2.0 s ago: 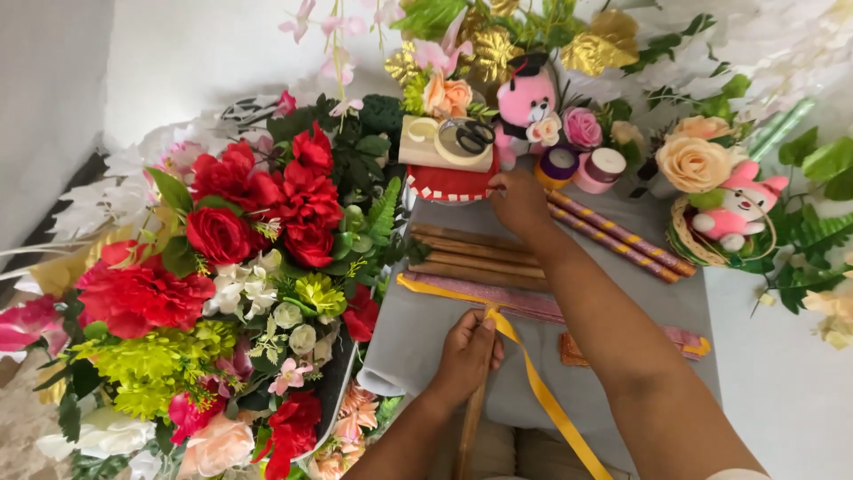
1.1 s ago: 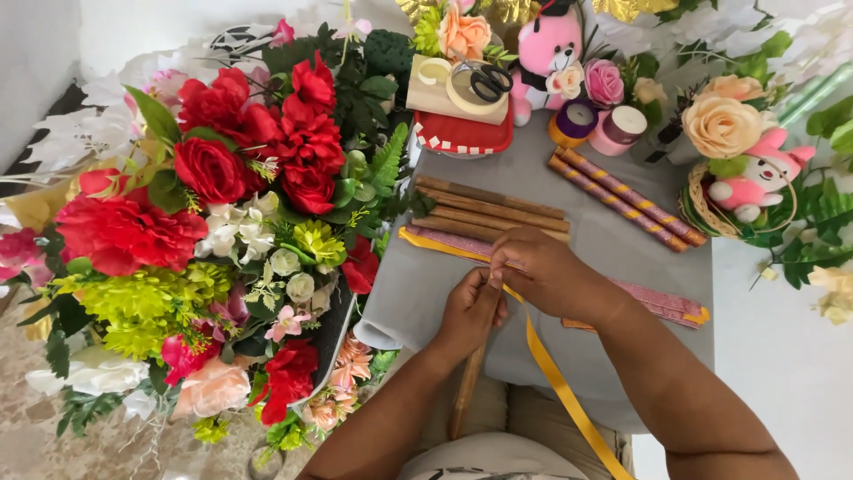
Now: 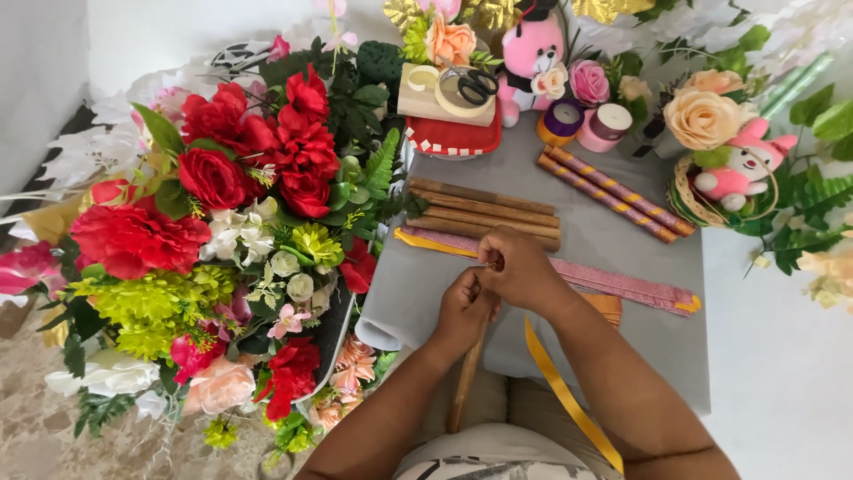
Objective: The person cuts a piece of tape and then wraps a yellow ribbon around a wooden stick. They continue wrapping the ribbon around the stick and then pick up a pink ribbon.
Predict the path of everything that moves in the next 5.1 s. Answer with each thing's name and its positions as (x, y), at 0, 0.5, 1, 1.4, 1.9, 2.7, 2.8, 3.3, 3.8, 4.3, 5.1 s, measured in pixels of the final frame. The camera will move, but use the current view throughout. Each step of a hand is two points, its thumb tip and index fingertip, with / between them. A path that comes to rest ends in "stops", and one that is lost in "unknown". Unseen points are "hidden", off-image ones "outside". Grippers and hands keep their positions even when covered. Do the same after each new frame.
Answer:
wooden stick: (472, 357) (474, 367) (488, 383) (504, 383) (514, 386) (510, 385) (512, 386) (517, 390) (512, 389) (513, 398) (560, 333)
yellow ribbon: (553, 376) (543, 367) (583, 416) (592, 419) (589, 422) (529, 323) (530, 323) (529, 324) (522, 328) (524, 332) (607, 416)
small piece of masking tape: hidden (491, 283) hidden hidden hidden hidden hidden hidden hidden hidden (561, 288)
left hand: (492, 283)/(502, 279) (489, 291)/(502, 281) (494, 300)/(516, 310) (528, 335)/(520, 318) (528, 326)/(528, 317) (526, 331)/(521, 323) (526, 331)/(522, 325) (522, 330)/(528, 330) (511, 329)/(509, 330) (526, 343)/(511, 334) (579, 348)/(575, 324)
right hand: (483, 277)/(483, 264) (509, 297)/(507, 279) (531, 329)/(532, 335) (548, 334)/(546, 342) (549, 332)/(547, 343) (539, 326)/(535, 339) (549, 327)/(545, 340) (538, 331)/(534, 344) (531, 335)/(521, 331) (530, 338)/(521, 328) (585, 350)/(580, 322)

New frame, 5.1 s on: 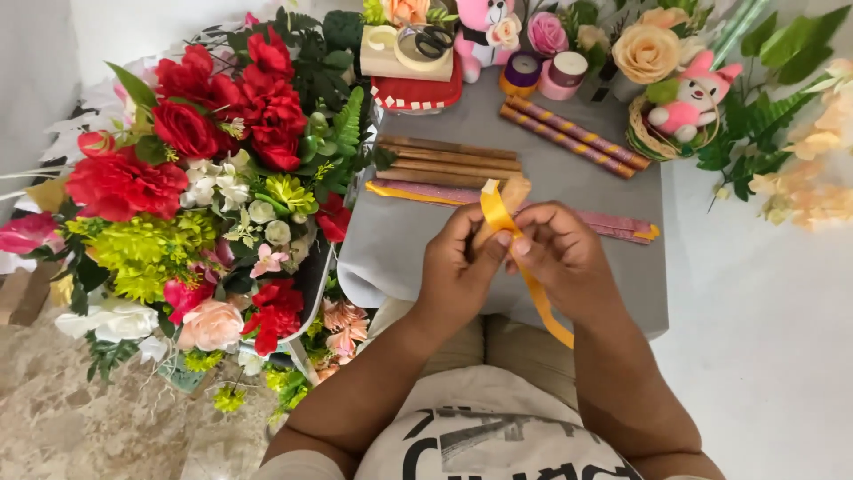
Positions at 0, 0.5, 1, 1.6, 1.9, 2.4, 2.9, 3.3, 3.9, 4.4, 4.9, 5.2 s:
wooden stick: (490, 224) (497, 221) (518, 188) (533, 193) (525, 208) (524, 212) (496, 293) (500, 302) (498, 304) (501, 297) (517, 229) (522, 224)
yellow ribbon: (536, 293) (541, 305) (545, 297) (528, 280) (521, 281) (523, 294) (505, 237) (508, 237) (512, 247) (524, 243) (549, 305) (529, 298)
small piece of masking tape: (490, 187) (513, 211) (507, 203) (519, 208) (517, 220) (515, 224) (494, 231) (496, 229) (506, 233) (514, 236) (533, 239) (527, 238)
left hand: (506, 233)/(504, 216) (497, 235)/(514, 227) (498, 216)/(511, 215) (514, 222)/(532, 219) (502, 216)/(530, 232) (511, 215)/(520, 242) (492, 223)/(514, 238) (490, 218)/(517, 251) (495, 225)/(523, 272) (502, 235)/(518, 249) (521, 238)/(530, 237) (513, 233)/(542, 230)
right hand: (515, 240)/(515, 221) (534, 237)/(536, 236) (530, 221)/(534, 215) (537, 216)/(547, 226) (534, 226)/(538, 239) (529, 227)/(535, 238) (514, 240)/(519, 246) (515, 239)/(517, 244) (517, 244)/(520, 249) (517, 241)/(519, 247) (540, 245)/(543, 243) (533, 239)/(536, 242)

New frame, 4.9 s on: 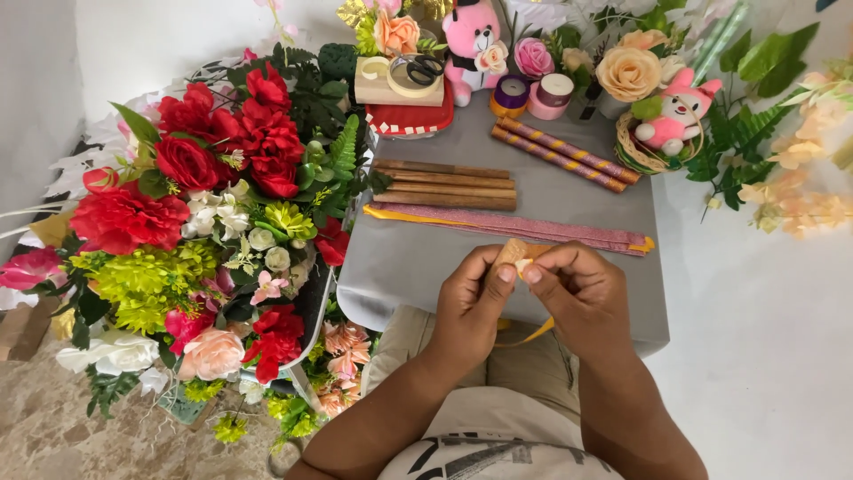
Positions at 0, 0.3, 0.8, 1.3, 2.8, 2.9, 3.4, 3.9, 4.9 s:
wooden stick: (507, 257) (510, 252) (513, 254) (488, 332) (494, 270) (494, 270) (506, 266) (520, 222) (470, 211)
yellow ribbon: (541, 331) (521, 325) (515, 324) (525, 332) (523, 316) (519, 314) (524, 309) (539, 289) (504, 279)
small piece of masking tape: (522, 265) (516, 266) hidden hidden hidden hidden hidden hidden (488, 215)
left hand: (510, 266)/(519, 265) (501, 262)/(530, 258) (504, 256)/(522, 277) (487, 248)/(524, 255) (500, 281)/(486, 279) (497, 278)/(487, 278) (511, 283)/(511, 277) (514, 246)/(514, 242) (499, 226)/(490, 237)
right hand: (530, 271)/(533, 268) (522, 266)/(526, 269) (515, 269)/(526, 273) (505, 278)/(515, 260) (514, 246)/(516, 237) (514, 247)/(514, 234) (513, 249)/(519, 248) (526, 226)/(530, 225) (511, 211)/(511, 184)

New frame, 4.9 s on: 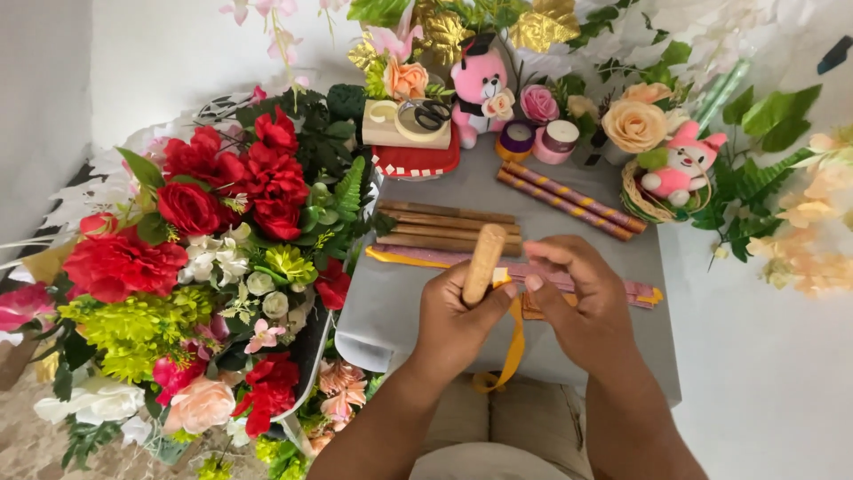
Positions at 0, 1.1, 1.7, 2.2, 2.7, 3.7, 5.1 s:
wooden stick: (481, 269) (512, 281) (533, 278) (530, 299) (527, 311) (476, 353) (505, 389)
yellow ribbon: (516, 344) (537, 326) (542, 335) (535, 351) (543, 371) (521, 362) (524, 327)
small piece of masking tape: (500, 275) (540, 257) (550, 266) (542, 297) (525, 296) (497, 294) (506, 312)
left hand: (510, 286)/(502, 298) (521, 297)/(520, 284) (529, 291)/(536, 265) (523, 307)/(531, 306) (524, 316)/(532, 323) (489, 287)/(488, 293) (495, 310)/(519, 306)
right hand: (524, 274)/(525, 246) (545, 261)/(554, 253) (551, 272)/(560, 254) (544, 298)/(545, 283) (536, 315)/(542, 309) (506, 313)/(510, 311) (518, 341)/(522, 334)

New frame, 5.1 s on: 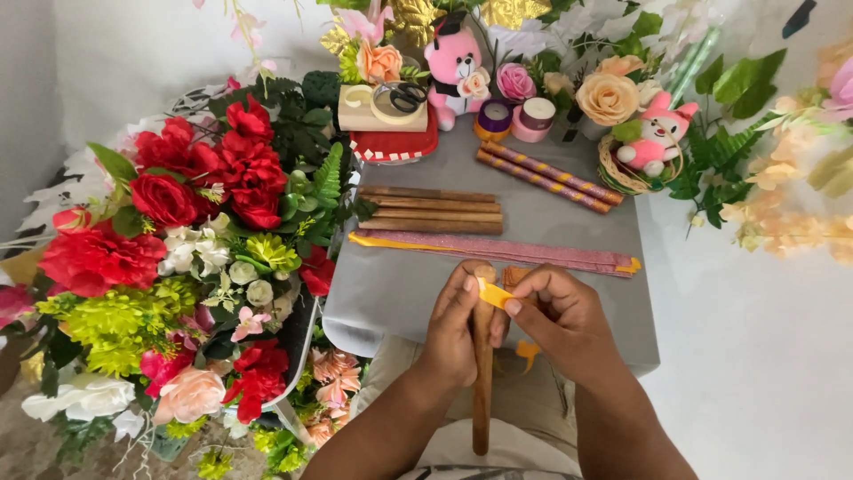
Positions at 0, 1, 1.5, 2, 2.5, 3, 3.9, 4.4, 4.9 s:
wooden stick: (482, 357) (488, 346) (488, 350) (482, 360) (500, 293) (504, 292) (506, 289) (490, 331) (499, 302)
yellow ribbon: (497, 296) (506, 286) (505, 284) (497, 297) (508, 273) (510, 283) (513, 274) (512, 280) (511, 283)
small piece of masking tape: (481, 284) (499, 277) (497, 279) hidden hidden hidden (530, 255) (521, 253) (520, 252)
left hand: (471, 282)/(494, 278) (485, 273)/(501, 275) (482, 278)/(491, 287) (479, 279)/(477, 273) (510, 299)/(495, 288) (500, 294)/(511, 289) (501, 302)/(496, 300) (496, 299)/(505, 308) (490, 306)/(497, 269)
right hand: (490, 308)/(494, 301) (496, 291)/(507, 294) (488, 289)/(497, 294) (491, 305)/(492, 291) (510, 278)/(510, 266) (514, 287)/(507, 276) (519, 280)/(521, 271) (518, 290)/(505, 278) (516, 293)/(502, 278)

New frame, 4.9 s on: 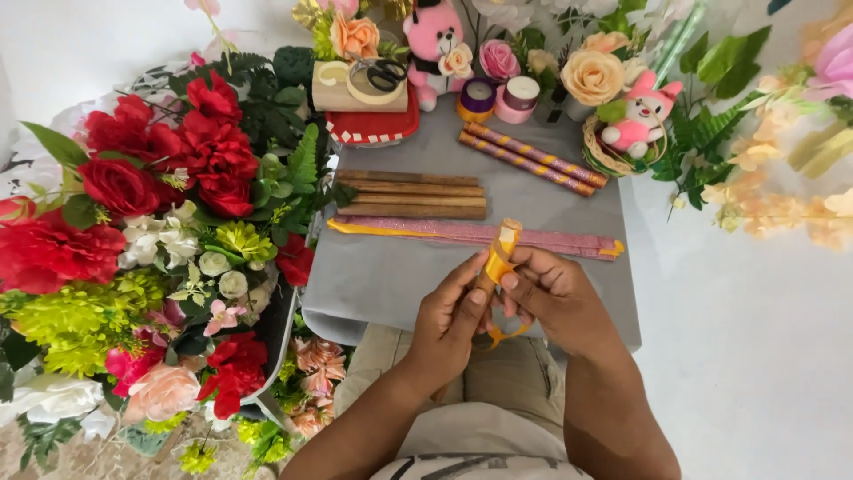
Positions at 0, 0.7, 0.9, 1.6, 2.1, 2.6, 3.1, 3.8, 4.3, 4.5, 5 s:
wooden stick: (485, 287) (477, 325) (481, 319) (498, 283) (490, 295) (507, 267) (509, 269) (503, 260) (486, 253) (506, 256) (518, 257)
yellow ribbon: (497, 267) (495, 265) (499, 261) (514, 254) (509, 257) (526, 240) (527, 245) (513, 247) (503, 250) (512, 252) (525, 248)
small piece of masking tape: (507, 235) (503, 229) hidden hidden hidden hidden (566, 196) (535, 184) (516, 177) hidden hidden
left hand: (477, 291)/(483, 252) (475, 288)/(481, 249) (487, 293)/(485, 250) (496, 297)/(494, 285) (489, 295)/(499, 300) (498, 297)/(496, 288) (506, 306)/(495, 272) (490, 295)/(493, 285) (486, 294)/(468, 283) (491, 301)/(485, 291) (502, 304)/(489, 293)
right hand: (503, 277)/(488, 262) (499, 275)/(485, 265) (501, 270)/(493, 260) (519, 266)/(506, 245) (514, 269)/(498, 265) (526, 252)/(527, 238) (521, 260)/(520, 252) (516, 261)/(505, 244) (518, 264)/(510, 233) (519, 267)/(508, 240) (521, 261)/(524, 249)

